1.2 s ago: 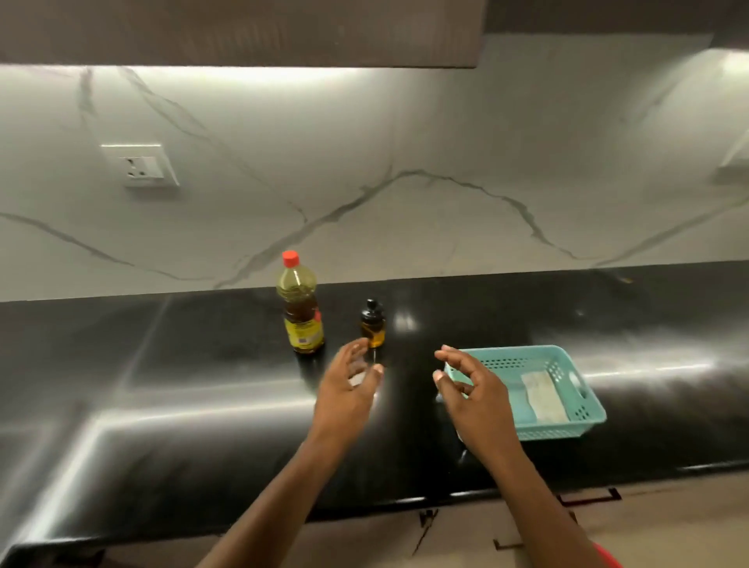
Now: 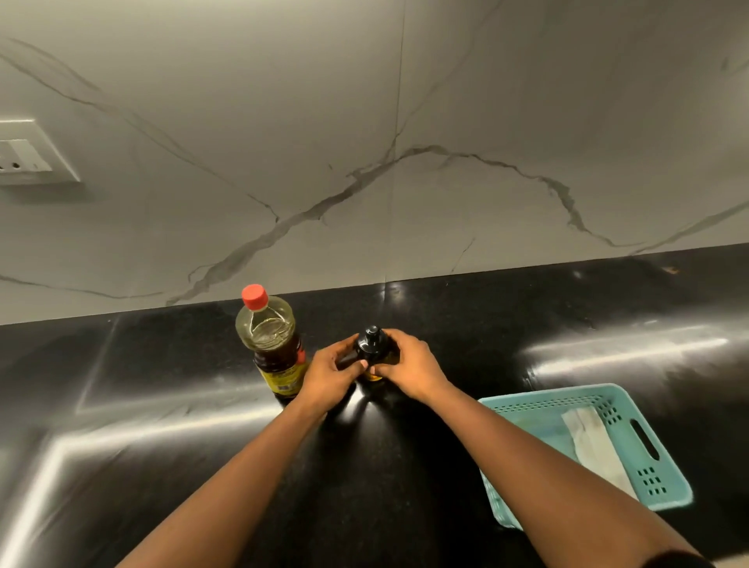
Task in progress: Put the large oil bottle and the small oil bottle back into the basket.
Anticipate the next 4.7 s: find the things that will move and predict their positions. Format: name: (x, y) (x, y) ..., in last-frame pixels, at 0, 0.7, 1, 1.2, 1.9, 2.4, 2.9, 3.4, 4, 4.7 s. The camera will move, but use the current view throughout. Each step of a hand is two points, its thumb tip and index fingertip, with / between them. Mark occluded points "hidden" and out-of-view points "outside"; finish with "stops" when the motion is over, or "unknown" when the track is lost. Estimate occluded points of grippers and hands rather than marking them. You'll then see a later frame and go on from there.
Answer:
small oil bottle with black cap: (373, 354) (512, 351) (585, 407) (579, 432) (571, 433) stops
large oil bottle with red cap and yellow label: (275, 349) (275, 349) (275, 349) (275, 349) (275, 349) (275, 349) (275, 346) (366, 313) (539, 382) (529, 418)
left hand: (360, 369)/(359, 339) (494, 366)/(501, 329) (567, 427)/(578, 392) (561, 451)/(569, 417) (543, 438)/(528, 396) (250, 355)/(231, 337) (260, 347)/(252, 315) (373, 319)/(372, 279) (555, 379)/(540, 343) (553, 431)/(528, 380)
right hand: (373, 373)/(378, 334) (502, 376)/(517, 337) (579, 437)/(590, 398) (572, 457)/(579, 419) (577, 456)/(591, 401) (336, 369)/(350, 326) (261, 357)/(282, 294) (374, 327)/(400, 261) (562, 400)/(567, 338) (545, 442)/(567, 378)

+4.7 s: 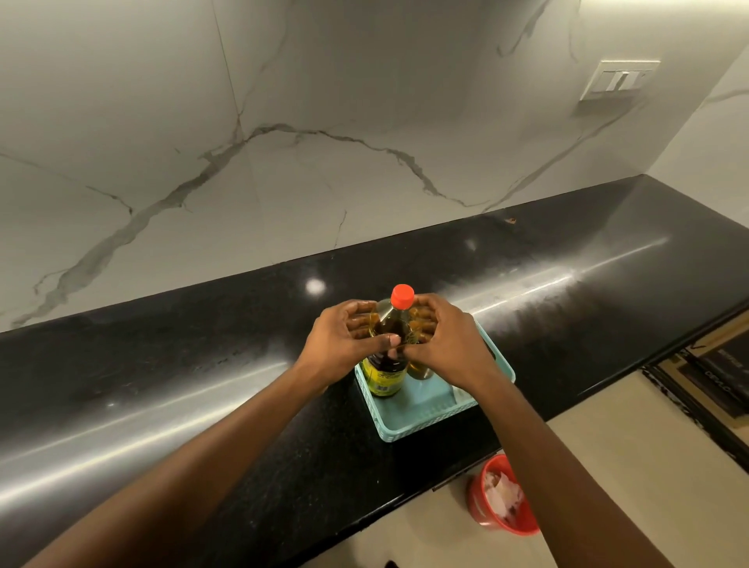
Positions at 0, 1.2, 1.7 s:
turquoise plastic basket: (431, 379) (437, 375) (405, 311)
left hand: (397, 344)/(380, 312) (366, 398)/(358, 390) (328, 325)/(321, 319)
right hand: (395, 356)/(408, 303) (489, 346)/(485, 343) (459, 284)/(452, 284)

